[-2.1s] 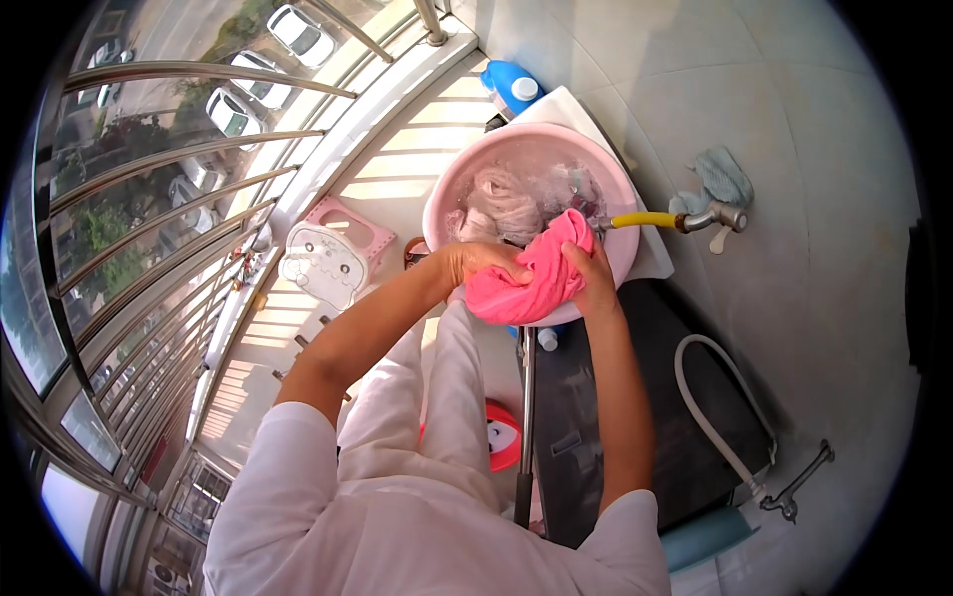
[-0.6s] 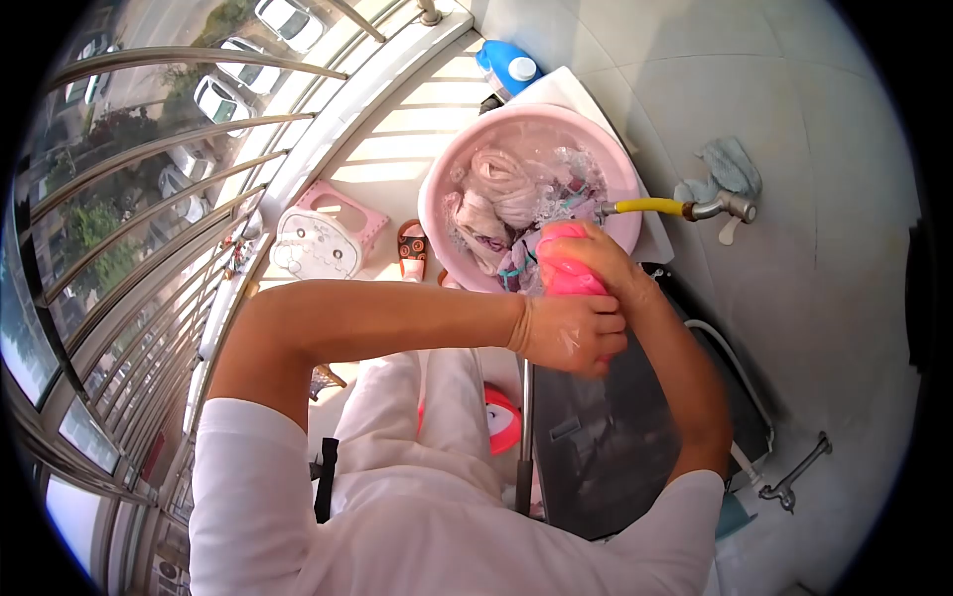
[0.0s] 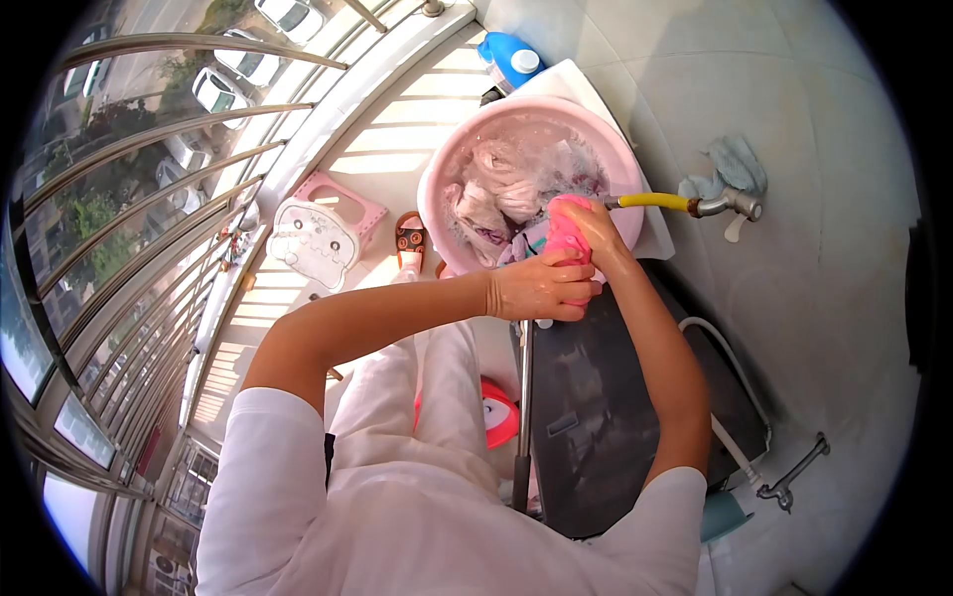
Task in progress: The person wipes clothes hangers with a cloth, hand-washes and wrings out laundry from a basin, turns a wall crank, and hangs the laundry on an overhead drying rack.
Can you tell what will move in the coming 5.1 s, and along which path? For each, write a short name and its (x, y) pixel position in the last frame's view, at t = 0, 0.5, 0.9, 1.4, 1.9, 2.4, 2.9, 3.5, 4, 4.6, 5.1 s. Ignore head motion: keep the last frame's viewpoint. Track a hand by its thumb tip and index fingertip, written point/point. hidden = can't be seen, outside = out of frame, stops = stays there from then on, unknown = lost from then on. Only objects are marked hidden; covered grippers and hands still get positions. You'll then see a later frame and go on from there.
bright pink towel: (567, 244) (509, 306) (577, 331) (576, 425) (564, 374) (560, 351) (558, 326) (583, 399) (404, 439) (308, 546) (299, 545)
left hand: (558, 308)/(578, 303) (506, 237)/(541, 263) (545, 321)/(542, 268) (563, 508)/(581, 500) (557, 446)/(575, 443) (563, 412)/(577, 408) (559, 371)/(579, 369) (528, 466)/(535, 467) (362, 465)/(358, 437) (291, 556)/(280, 538) (296, 546)/(290, 538)
right hand: (555, 204)/(553, 213) (495, 318)/(519, 305) (646, 383)/(647, 333) (611, 345)/(600, 373) (536, 319)/(539, 339) (520, 309)/(526, 325) (527, 285)/(525, 295) (613, 335)/(584, 345) (462, 418)/(460, 383) (339, 547)/(315, 537) (302, 547)/(289, 543)

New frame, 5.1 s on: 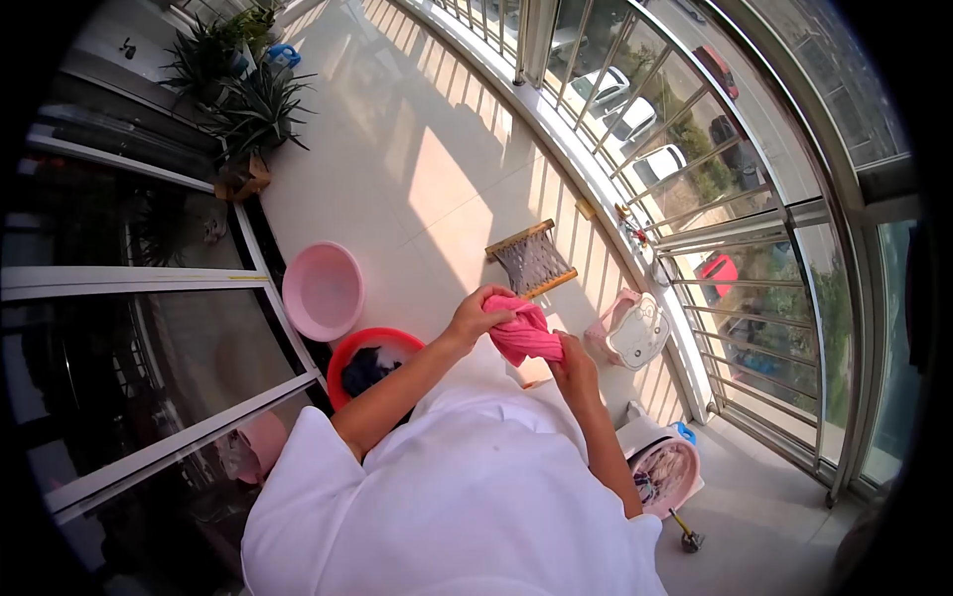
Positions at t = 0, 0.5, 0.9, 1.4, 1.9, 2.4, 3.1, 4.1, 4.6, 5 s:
bright pink towel: (523, 329) (425, 288) (413, 190) (433, 34) outside outside outside outside outside outside
left hand: (514, 317)/(513, 298) (412, 278)/(407, 264) (381, 203)/(384, 198) (417, 58)/(418, 58) outside outside outside outside outside outside
right hand: (551, 359)/(559, 334) (458, 294)/(454, 270) (421, 180)/(420, 167) (457, 2)/outside outside outside outside outside outside outside

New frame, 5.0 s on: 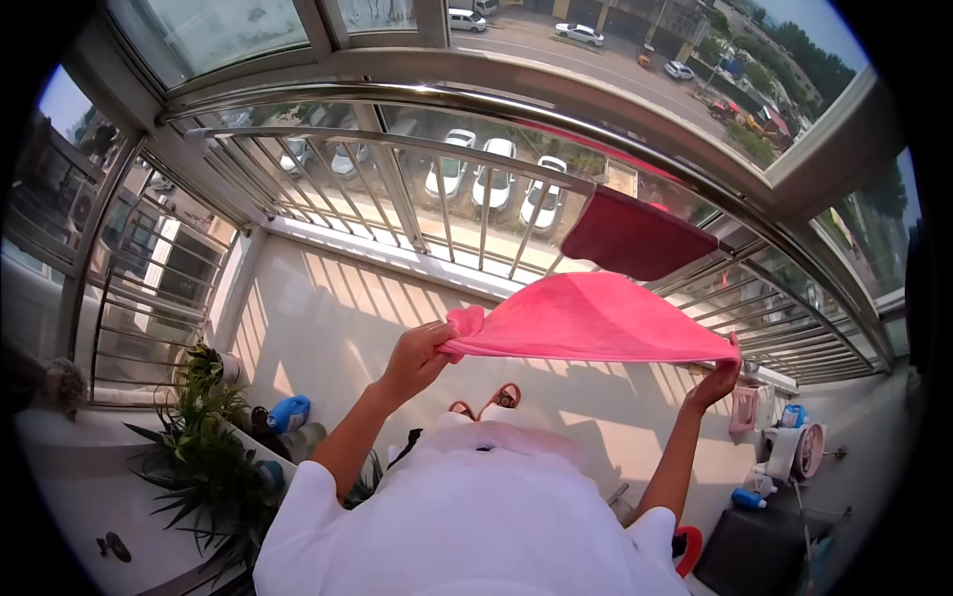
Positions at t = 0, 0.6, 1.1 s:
bright pink towel: (591, 320) (577, 250) (500, 183)
left hand: (451, 349)/(456, 345) (482, 275)/(489, 270) (439, 208)/(446, 207)
right hand: (729, 352)/(730, 334) (615, 216)/(642, 202) (529, 146)/(534, 134)

